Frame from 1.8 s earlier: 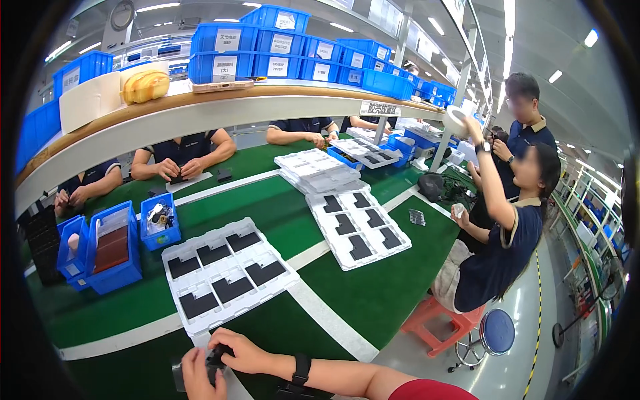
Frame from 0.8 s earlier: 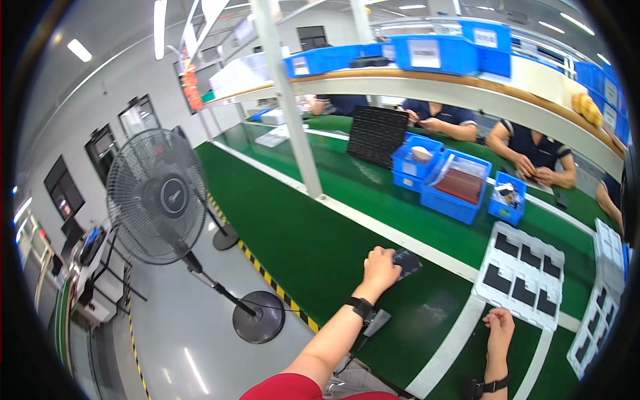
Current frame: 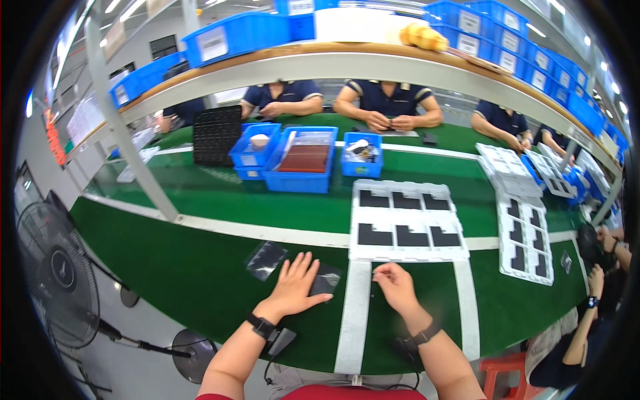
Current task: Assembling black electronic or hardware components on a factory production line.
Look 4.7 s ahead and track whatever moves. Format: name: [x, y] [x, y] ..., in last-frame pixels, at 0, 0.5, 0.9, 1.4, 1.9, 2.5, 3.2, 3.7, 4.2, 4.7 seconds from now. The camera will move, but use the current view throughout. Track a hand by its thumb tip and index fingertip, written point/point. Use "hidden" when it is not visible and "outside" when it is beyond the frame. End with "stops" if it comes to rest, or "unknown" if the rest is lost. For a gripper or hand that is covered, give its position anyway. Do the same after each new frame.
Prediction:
clear film sheet with black adhesive strips: [326, 280] [376, 282] [363, 287] [359, 306] [337, 325] [341, 319] stops
left hand: [327, 297]/[313, 261] [369, 303]/[369, 266] [359, 292]/[359, 277] [361, 300]/[364, 291] [342, 319]/[347, 313] [347, 301]/[349, 289] [357, 291]/[359, 293] [335, 260]/[340, 268] [347, 263]/[349, 269] [334, 258]/[330, 251]
right hand: [375, 275]/[374, 272] [390, 266]/[381, 267] [372, 285]/[375, 274] [368, 289]/[367, 286] [394, 276]/[392, 280] [386, 293]/[387, 293] [499, 361]/[500, 356] [423, 292]/[420, 277] [386, 248]/[394, 230] [380, 252]/[387, 246]

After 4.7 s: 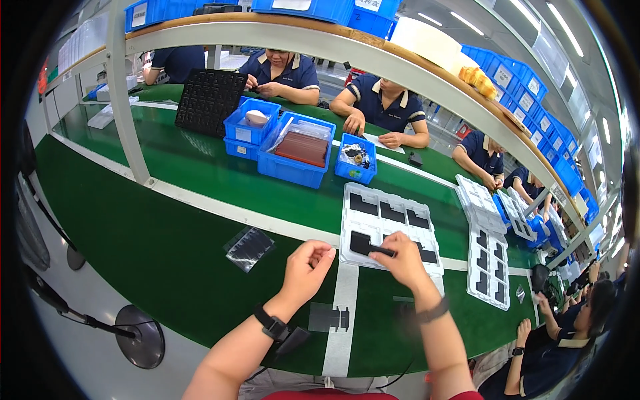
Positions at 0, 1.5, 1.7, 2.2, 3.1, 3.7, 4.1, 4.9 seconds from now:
black L-shaped battery: [368, 246] [348, 303] [349, 299] [348, 301] [360, 290] [352, 271] stops
left hand: [333, 256]/[329, 249] [320, 285]/[348, 293] [319, 282]/[345, 290] [314, 285]/[348, 292] [346, 295]/[371, 279] [348, 300]/[367, 283] [348, 303]/[371, 286] [350, 298]/[370, 287]
right hand: [373, 257]/[380, 253] [355, 304]/[346, 305] [356, 303]/[346, 304] [353, 306]/[344, 306] [374, 293]/[376, 291] [373, 294]/[375, 295] stops

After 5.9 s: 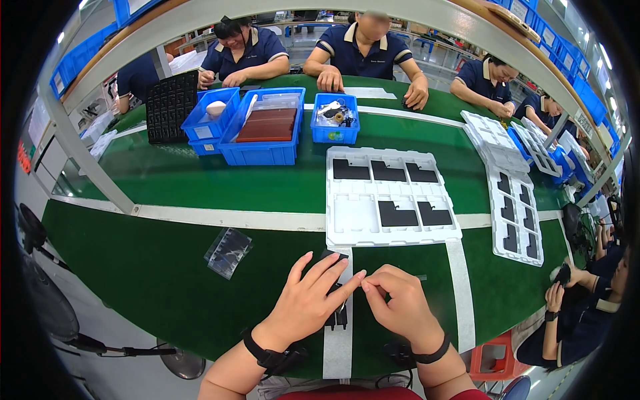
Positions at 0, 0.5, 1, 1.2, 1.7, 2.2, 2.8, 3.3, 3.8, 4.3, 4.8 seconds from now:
black L-shaped battery: [333, 266] [334, 265] [330, 264] [330, 262] [331, 262] [329, 295] [348, 324] [348, 370] [328, 347] [359, 322] [352, 304]
left hand: [335, 290]/[361, 273] [335, 290]/[361, 272] [335, 289]/[358, 270] [336, 293]/[358, 272] [337, 292]/[360, 273] [317, 292]/[334, 261] [341, 354]/[357, 348] [339, 388]/[355, 383] [299, 334]/[340, 311] [346, 312]/[374, 290] [337, 293]/[347, 274]
right hand: [368, 285]/[370, 285] [366, 286]/[370, 286] [365, 280]/[366, 280] [364, 281]/[369, 285] [372, 280]/[377, 286] [426, 345]/[428, 345] [455, 360]/[456, 361] [387, 358]/[377, 325] [376, 320]/[303, 341] [416, 296]/[341, 306] [401, 289]/[327, 291]

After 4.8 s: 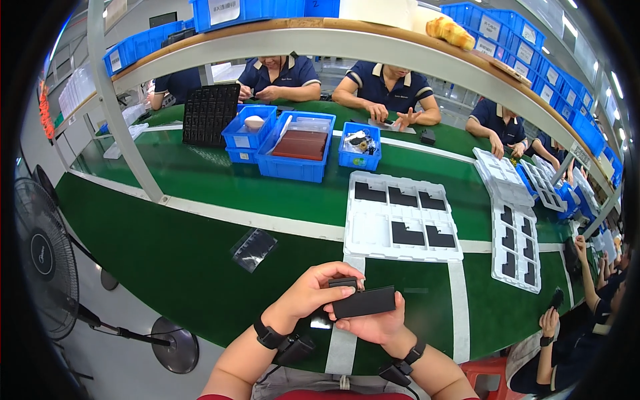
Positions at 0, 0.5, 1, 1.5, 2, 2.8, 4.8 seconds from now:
clear film sheet with black adhesive strips: [322, 320] [322, 320] [322, 320] [322, 320] [322, 320] [335, 309] [334, 309]
black L-shaped battery: [362, 301] [359, 301] [363, 300] [368, 303] [366, 309] [373, 317] [365, 320]
left hand: [351, 289]/[361, 274] [351, 281]/[358, 286] [330, 279]/[367, 286] [330, 280]/[371, 273] [343, 289]/[358, 289] [336, 323]/[348, 298] [333, 321]/[345, 298]
right hand: [405, 291]/[341, 289] [401, 291]/[348, 288] [405, 289]/[365, 291] [411, 292]/[349, 296] [411, 296]/[347, 301] [376, 343]/[371, 310] [369, 343]/[362, 316]

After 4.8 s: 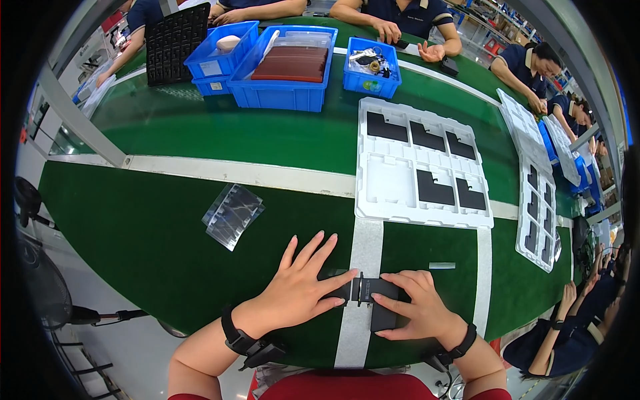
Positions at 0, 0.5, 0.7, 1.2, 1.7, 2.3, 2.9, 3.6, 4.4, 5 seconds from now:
black L-shaped battery: [381, 301] [382, 301] [382, 301] [382, 301] [380, 301] [384, 301] [450, 260] [449, 310] [442, 301] [428, 335]

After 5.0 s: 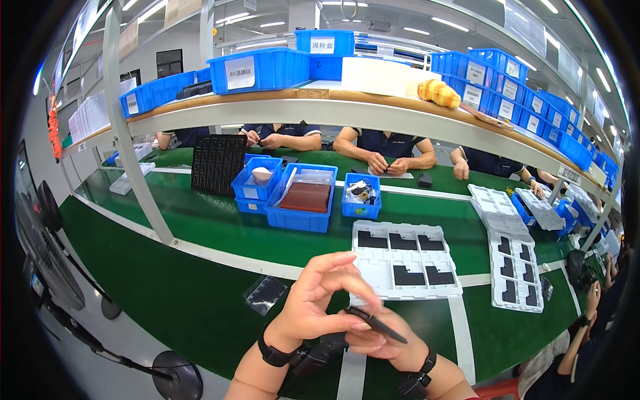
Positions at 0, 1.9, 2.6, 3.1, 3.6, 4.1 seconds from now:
black L-shaped battery: [376, 324] [375, 326] [386, 313] [375, 316] [388, 315] [388, 320]
left hand: [363, 332]/[355, 256] [375, 369]/[399, 292] [390, 352]/[403, 280] [382, 357]/[398, 272] [389, 342]/[405, 275] [394, 360]/[410, 278]
right hand: [362, 308]/[349, 320] [404, 309]/[410, 302] [414, 309]/[413, 298] [418, 335]/[424, 326] [395, 324]/[406, 322] [399, 321]/[404, 319]

